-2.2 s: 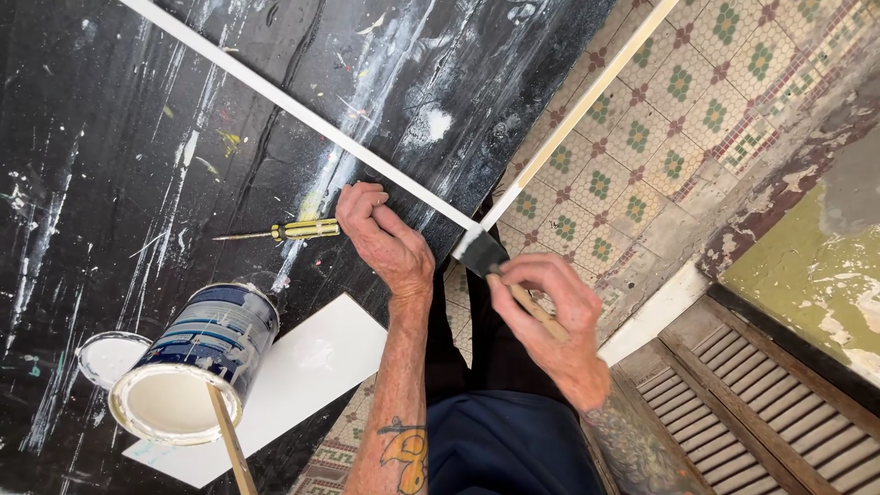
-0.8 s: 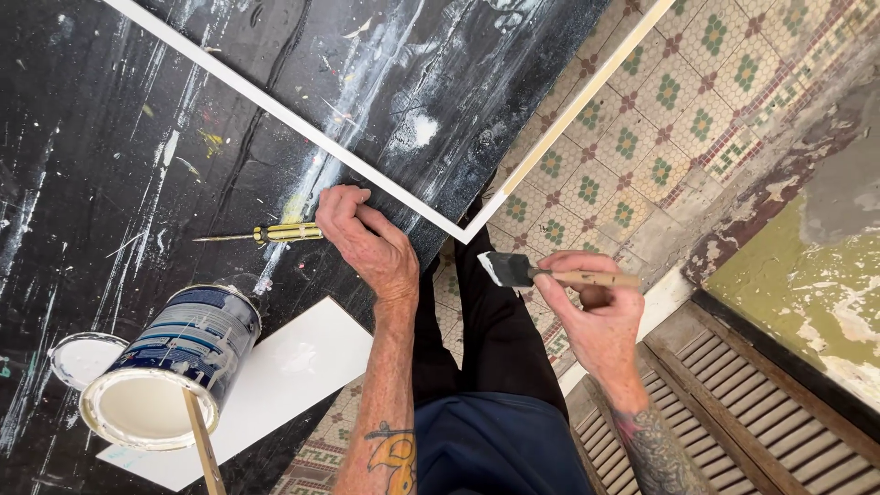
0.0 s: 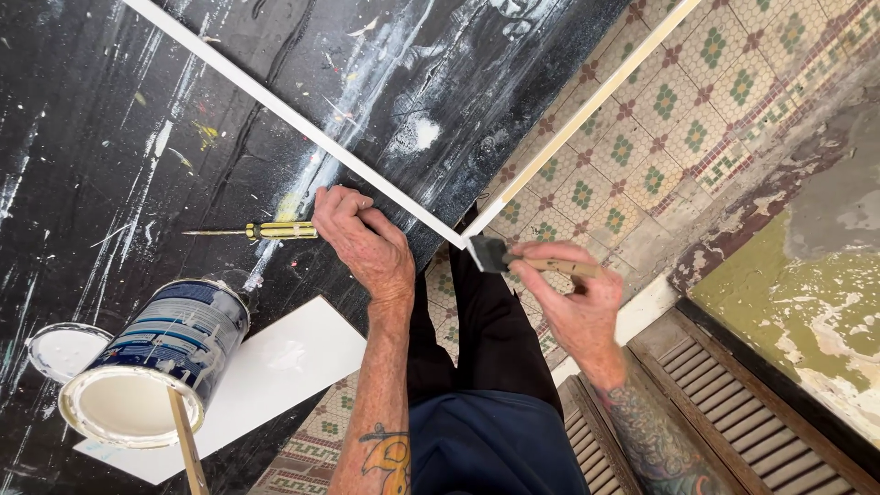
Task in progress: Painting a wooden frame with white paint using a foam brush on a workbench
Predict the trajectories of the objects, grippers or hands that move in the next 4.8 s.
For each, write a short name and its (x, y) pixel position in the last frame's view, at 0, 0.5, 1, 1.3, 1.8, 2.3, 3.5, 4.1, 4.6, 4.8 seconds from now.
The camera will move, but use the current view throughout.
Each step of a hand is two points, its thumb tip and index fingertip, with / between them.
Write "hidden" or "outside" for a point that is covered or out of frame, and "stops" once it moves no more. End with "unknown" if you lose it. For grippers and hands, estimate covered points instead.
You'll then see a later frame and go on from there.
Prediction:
foam brush with wooden handle: (529, 261) (603, 192) (534, 260) (635, 159) (634, 160) (616, 172) (577, 199) (646, 139) (657, 129) (550, 215)
right hand: (511, 265)/(525, 254) (591, 194)/(606, 186) (526, 273)/(512, 266) (622, 169)/(615, 164) (621, 163)/(610, 159) (604, 177)/(596, 172) (568, 208)/(564, 195) (625, 146)/(626, 131) (647, 139)/(649, 125) (538, 238)/(529, 227)

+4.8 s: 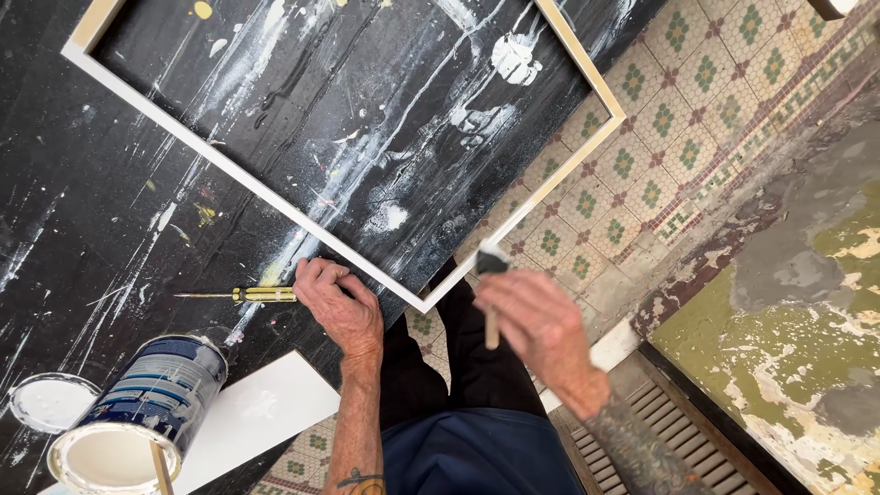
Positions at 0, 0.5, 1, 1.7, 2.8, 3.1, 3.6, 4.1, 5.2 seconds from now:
foam brush with wooden handle: (491, 289) (583, 245) (552, 243) (559, 246) (581, 222) (482, 308) (465, 333) (471, 324) (505, 286)
right hand: (481, 307)/(473, 298) (572, 245)/(579, 237) (532, 234)/(544, 240) (543, 237)/(551, 248) (574, 230)/(571, 221) (475, 323)/(470, 308) (451, 341)/(440, 333) (456, 343)/(457, 324) (492, 289)/(495, 278)

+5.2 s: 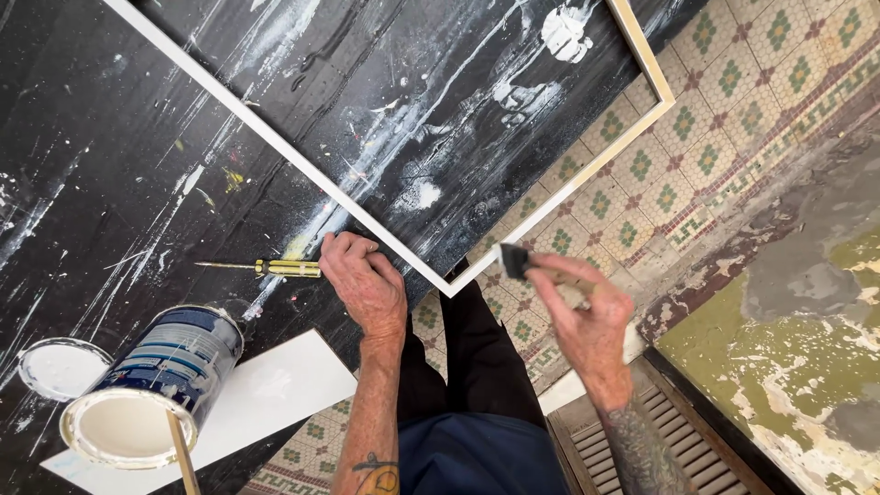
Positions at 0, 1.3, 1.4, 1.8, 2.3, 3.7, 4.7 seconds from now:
foam brush with wooden handle: (547, 272) (736, 172) (732, 208) (500, 401) (268, 494) (316, 434) (707, 181)
left hand: (364, 247)/(374, 246) (367, 248)/(378, 246) (369, 249)/(380, 249) (404, 349)/(415, 348) outside/(342, 488) (361, 494)/(361, 485) (353, 263)/(355, 268)
right hand: (533, 274)/(537, 264) (743, 166)/(746, 158) (759, 207)/(746, 196) (486, 406)/(497, 383) (269, 494)/(250, 491) (316, 436)/(308, 418) (688, 180)/(709, 169)

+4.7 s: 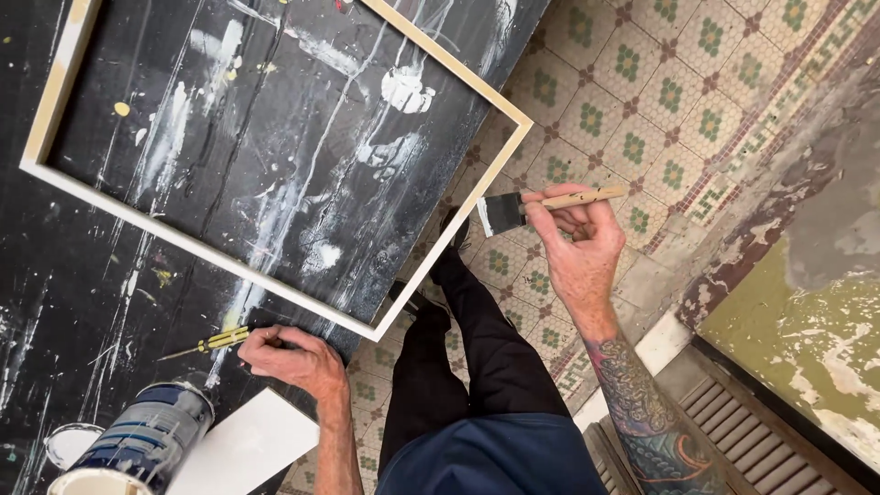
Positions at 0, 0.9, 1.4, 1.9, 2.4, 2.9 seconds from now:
foam brush with wooden handle: (547, 203) (549, 174) (482, 245) (522, 209) (480, 276) (492, 234)
right hand: (528, 207)/(547, 191) (535, 178)/(550, 168) (481, 253)/(466, 238) (511, 221)/(507, 200) (481, 283)/(460, 275) (485, 248)/(477, 228)

